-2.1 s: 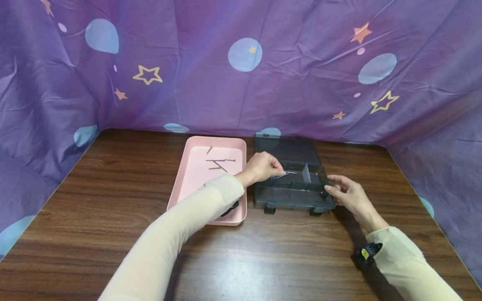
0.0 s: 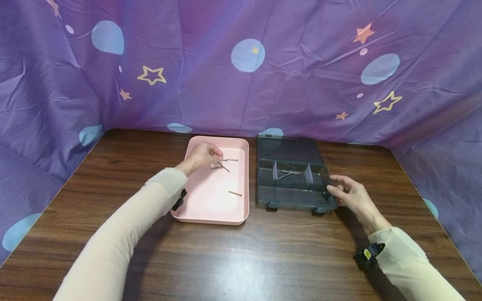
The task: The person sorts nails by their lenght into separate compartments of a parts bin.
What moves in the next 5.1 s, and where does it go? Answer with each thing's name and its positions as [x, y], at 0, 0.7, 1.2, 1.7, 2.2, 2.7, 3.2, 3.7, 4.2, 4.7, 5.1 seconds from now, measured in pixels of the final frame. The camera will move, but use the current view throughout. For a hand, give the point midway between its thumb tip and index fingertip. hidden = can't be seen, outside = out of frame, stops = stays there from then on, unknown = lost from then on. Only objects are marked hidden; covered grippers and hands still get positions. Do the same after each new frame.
long silver nail: [221, 160] [221, 160] [221, 160] [220, 161] [219, 162] [219, 161] [220, 157] [225, 153] [250, 155] [278, 161] [286, 166]
left hand: [229, 158] [225, 157] [220, 158] [220, 160] [221, 161] [220, 162] [220, 159] [225, 156] [250, 158] [275, 163] [284, 167]

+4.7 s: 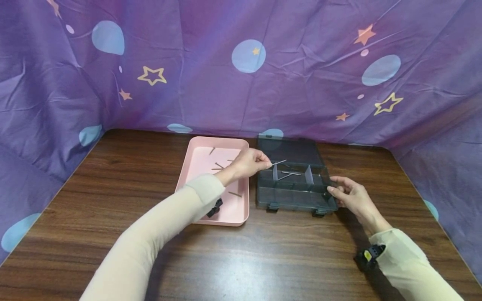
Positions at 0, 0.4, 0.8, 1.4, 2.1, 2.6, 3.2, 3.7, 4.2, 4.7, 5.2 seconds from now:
long silver nail: [278, 162] [286, 167] [293, 170] stops
left hand: [276, 164] [285, 168] [292, 171] [291, 173] [282, 170] [259, 161] [231, 158] [224, 160] [225, 163] stops

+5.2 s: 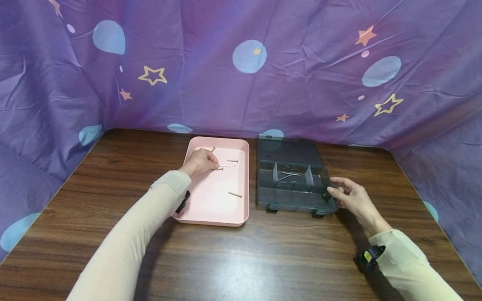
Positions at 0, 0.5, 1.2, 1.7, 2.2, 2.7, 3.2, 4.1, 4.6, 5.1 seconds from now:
long silver nail: [227, 166] [227, 163] [227, 160] [234, 154] [258, 153] [281, 160] [292, 170] stops
left hand: [225, 165] [226, 165] [226, 163] [232, 159] [255, 158] [276, 162] [288, 169] [289, 172] [265, 169] [251, 177]

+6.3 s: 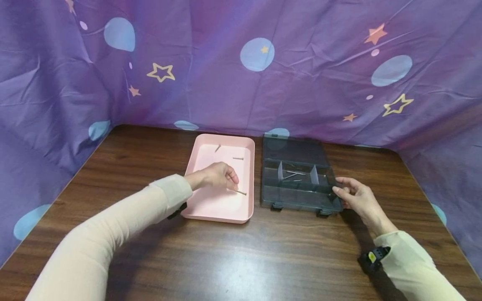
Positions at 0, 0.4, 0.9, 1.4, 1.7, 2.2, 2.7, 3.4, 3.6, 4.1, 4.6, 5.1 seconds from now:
short brass nail: [240, 192] [240, 192] [241, 192] [241, 192] [242, 187] [269, 177] [291, 184] [284, 200] stops
left hand: [244, 186] [242, 187] [243, 190] [243, 190] [244, 186] [269, 179] [290, 184] [294, 189] [292, 187] [263, 169] [237, 161] [228, 164]

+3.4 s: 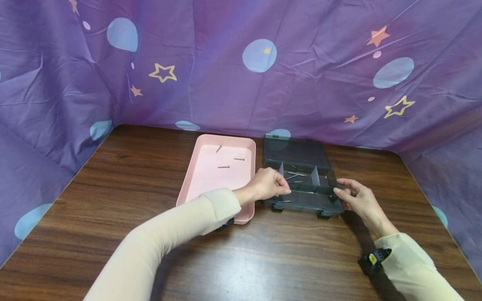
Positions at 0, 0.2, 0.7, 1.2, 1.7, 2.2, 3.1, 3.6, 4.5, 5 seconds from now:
short brass nail: [224, 167] [224, 167] [224, 167] [224, 167] [224, 167] [224, 167] [224, 167] [224, 168] [241, 164] [264, 168]
left hand: [295, 190] [293, 188] [264, 169] [238, 162] [229, 165] [229, 167] [228, 168] [228, 168] [244, 165] [265, 170]

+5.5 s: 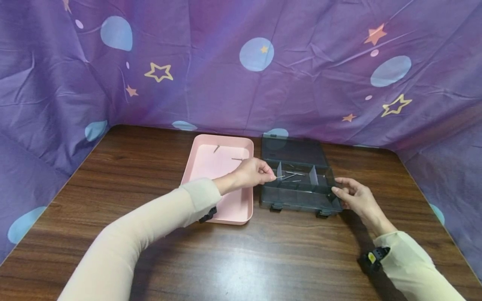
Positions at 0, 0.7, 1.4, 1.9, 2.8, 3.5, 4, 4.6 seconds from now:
short brass nail: [281, 177] [292, 190] [282, 199] stops
left hand: [279, 177] [292, 189] [286, 184] [260, 156] [243, 152] [241, 158] stops

